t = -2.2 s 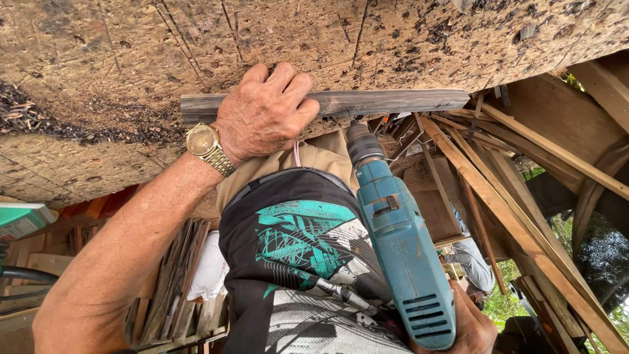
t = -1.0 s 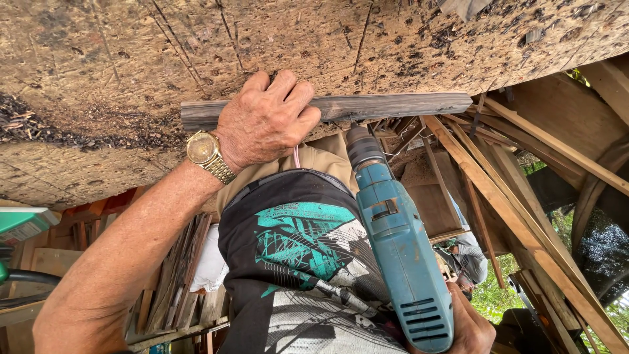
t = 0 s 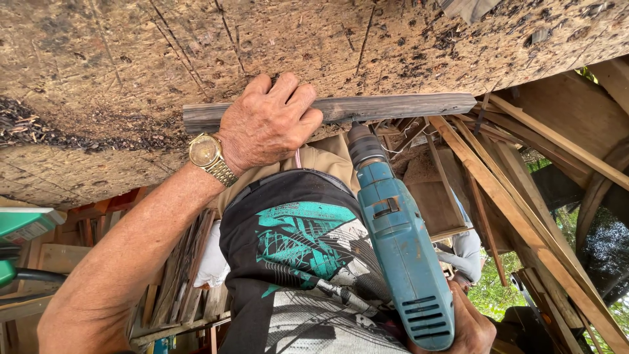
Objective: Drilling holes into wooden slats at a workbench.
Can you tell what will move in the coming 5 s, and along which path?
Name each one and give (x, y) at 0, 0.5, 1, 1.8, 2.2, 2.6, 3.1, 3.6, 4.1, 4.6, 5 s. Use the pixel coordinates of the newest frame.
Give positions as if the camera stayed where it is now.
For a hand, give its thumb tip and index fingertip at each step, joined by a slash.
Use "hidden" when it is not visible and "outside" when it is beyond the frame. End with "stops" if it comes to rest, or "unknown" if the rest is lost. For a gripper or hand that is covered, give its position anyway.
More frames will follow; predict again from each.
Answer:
teal electric drill: (399, 240) (397, 231) (390, 228) (479, 285) (464, 284) (441, 263) (418, 247) (410, 240) stops
dark wooden slat: (329, 111) (329, 112) (328, 114) (333, 131) (345, 125) (280, 98) (275, 113) (271, 100) (267, 96) stops
left hand: (303, 126)/(294, 121) (304, 127)/(296, 122) (309, 125)/(299, 110) (352, 152)/(323, 153) (359, 120)/(339, 119) (289, 76)/(292, 77) (346, 124)/(344, 95) (343, 108)/(351, 91) (343, 104)/(347, 88) stops
right hand: (422, 300)/(433, 268) (401, 306)/(432, 264) (396, 285)/(418, 283) (444, 319)/(446, 311) (428, 314)/(431, 307) (408, 297)/(408, 294) (395, 293)/(403, 281) (389, 290)/(399, 279) stops

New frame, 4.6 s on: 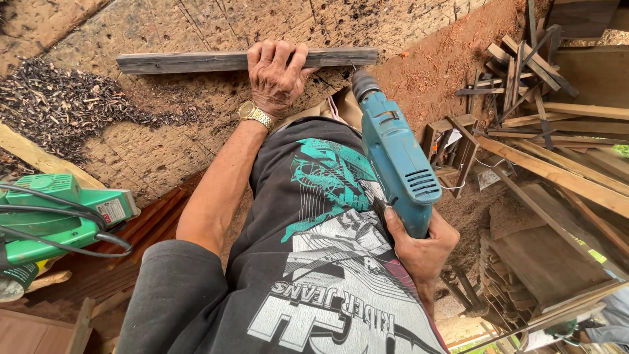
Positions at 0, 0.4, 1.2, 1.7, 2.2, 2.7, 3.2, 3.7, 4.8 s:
teal electric drill: (396, 154) (396, 153) (407, 137) (400, 143) (393, 151) (395, 157) (396, 153) (395, 148) (393, 146)
dark wooden slat: (248, 60) (245, 59) (239, 47) (237, 47) (228, 46) (225, 42) stops
left hand: (313, 66)/(303, 45) (313, 65)/(303, 44) (304, 62)/(297, 46) (299, 60)/(291, 49) (294, 59)/(288, 51) (293, 55)/(286, 49) stops
right hand: (390, 210)/(402, 202) (390, 209)/(402, 200) (403, 195)/(420, 189) (406, 203)/(424, 190) (405, 212)/(428, 168) (402, 214)/(429, 175) (419, 201)/(421, 170) (407, 198)/(423, 160) (411, 189)/(423, 153)

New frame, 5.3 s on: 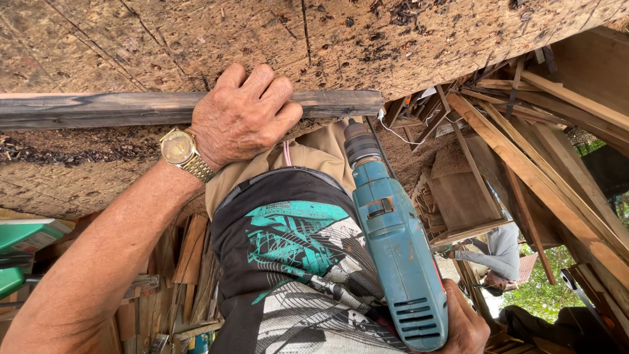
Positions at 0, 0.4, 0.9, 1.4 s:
dark wooden slat: (183, 108) (183, 109) (184, 110) (181, 121)
right hand: (417, 306)/(437, 271) (415, 306)/(440, 273) (415, 309)/(437, 273) (403, 308)/(429, 270)

